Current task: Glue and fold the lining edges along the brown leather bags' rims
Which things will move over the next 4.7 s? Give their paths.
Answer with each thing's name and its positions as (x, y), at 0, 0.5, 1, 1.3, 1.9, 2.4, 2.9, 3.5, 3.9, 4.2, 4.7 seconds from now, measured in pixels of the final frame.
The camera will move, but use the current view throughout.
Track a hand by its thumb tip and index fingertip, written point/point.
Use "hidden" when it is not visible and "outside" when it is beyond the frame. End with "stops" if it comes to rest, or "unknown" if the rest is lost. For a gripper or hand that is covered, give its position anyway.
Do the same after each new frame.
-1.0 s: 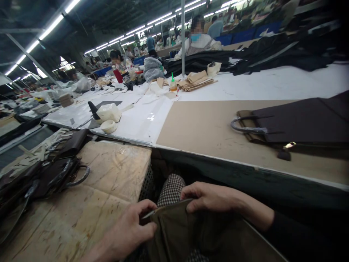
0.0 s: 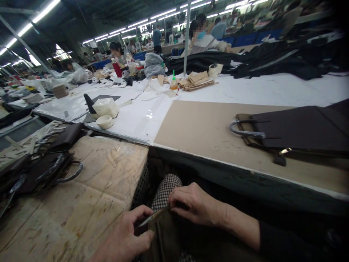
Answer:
brown leather bag with olive lining: (185, 239) (180, 245) (188, 246) (190, 244) (187, 240) (190, 246) (182, 244) (184, 243) (186, 246) (186, 247) (194, 239)
left hand: (154, 232)/(158, 225) (149, 221)/(150, 209) (156, 224)/(164, 220) (161, 220)/(158, 230) (156, 220)/(157, 217) (158, 222)/(162, 225) (158, 217)/(154, 216) (158, 218)/(153, 218) (164, 217)/(159, 213) (164, 217)/(161, 220) (164, 214)/(161, 214)
right hand: (176, 210)/(174, 209) (178, 227)/(177, 229) (181, 222)/(178, 222) (178, 212)/(178, 212) (177, 209)/(178, 209) (175, 225)/(167, 219) (167, 217)/(176, 222) (167, 213)/(175, 218) (169, 214)/(176, 214) (169, 221)/(169, 204) (184, 214)/(175, 210)

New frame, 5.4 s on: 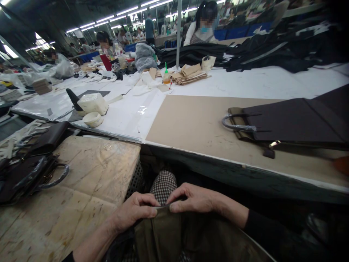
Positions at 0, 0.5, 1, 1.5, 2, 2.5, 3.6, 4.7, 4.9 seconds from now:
brown leather bag with olive lining: (188, 236) (187, 237) (188, 243) (190, 249) (196, 245) (188, 242) (190, 257) (194, 241) (195, 239)
left hand: (158, 212)/(162, 212) (157, 215)/(161, 213) (161, 214)/(161, 222) (157, 216)/(158, 231) (151, 223)/(158, 219) (152, 217)/(157, 215) (171, 233)/(164, 220) (177, 215)/(174, 212) (179, 214)/(174, 211)
right hand: (173, 211)/(168, 210) (174, 213)/(171, 219) (172, 216)/(168, 219) (177, 219)/(174, 226) (188, 214)/(175, 209) (185, 217)/(179, 212) (183, 238)/(176, 223) (187, 210)/(186, 206) (188, 206)/(187, 206)

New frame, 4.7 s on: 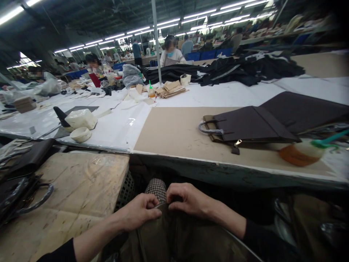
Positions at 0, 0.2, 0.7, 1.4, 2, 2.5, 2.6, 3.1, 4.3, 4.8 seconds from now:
right hand: (171, 209)/(170, 205) (172, 206)/(171, 205) (174, 206)/(169, 205) (171, 205)/(172, 205) (173, 208)/(170, 210) (172, 212)/(169, 213) (172, 211)/(168, 212) (170, 206)/(170, 205) (173, 212)/(165, 199) (169, 211)/(166, 212)

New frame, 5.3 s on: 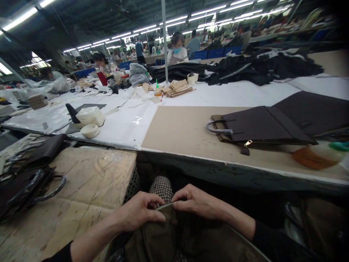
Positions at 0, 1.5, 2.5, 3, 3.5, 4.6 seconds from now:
brown leather bag with olive lining: (183, 236) (182, 229) (188, 233) (187, 236) (198, 243) hidden
left hand: (164, 221)/(168, 213) (166, 214)/(164, 212) (167, 217)/(167, 208) (173, 205)/(170, 209) (155, 220)/(156, 223) unknown
right hand: (176, 207)/(175, 214) (171, 205)/(174, 207) (173, 193)/(174, 207) (176, 212)/(173, 211) (204, 214)/(199, 215) unknown

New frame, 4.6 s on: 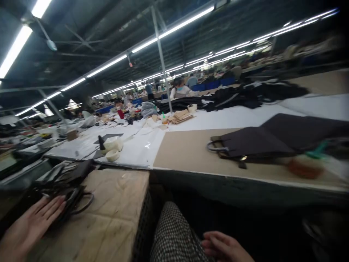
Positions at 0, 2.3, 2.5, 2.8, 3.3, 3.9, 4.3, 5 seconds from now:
brown leather bag with olive lining: (254, 143) (224, 238) (225, 245) outside (191, 259) (183, 229) (182, 235) (185, 233)

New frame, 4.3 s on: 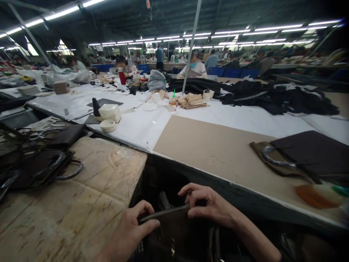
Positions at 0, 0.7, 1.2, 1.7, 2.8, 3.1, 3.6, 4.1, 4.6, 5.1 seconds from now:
brown leather bag with olive lining: (177, 237) (183, 233) (187, 230) (185, 225) (191, 222) (196, 221) (216, 236) (227, 246) (226, 239) (227, 242)
left hand: (157, 221)/(154, 221) (161, 214)/(159, 214) (166, 208)/(164, 214) (175, 202)/(178, 201) (191, 202)/(192, 197) (197, 206)/(197, 203) (182, 193)/(186, 194) (207, 215)/(213, 208) (214, 212)/(211, 212) (214, 208)/(206, 208)
right hand: (189, 216)/(193, 215) (193, 205)/(195, 211) (196, 202)/(200, 206) (192, 199)/(197, 204) (201, 198)/(210, 193) (205, 234)/(223, 203) outside/(254, 227) (261, 251)/(258, 231) (254, 240)/(244, 232) (249, 236)/(255, 247)

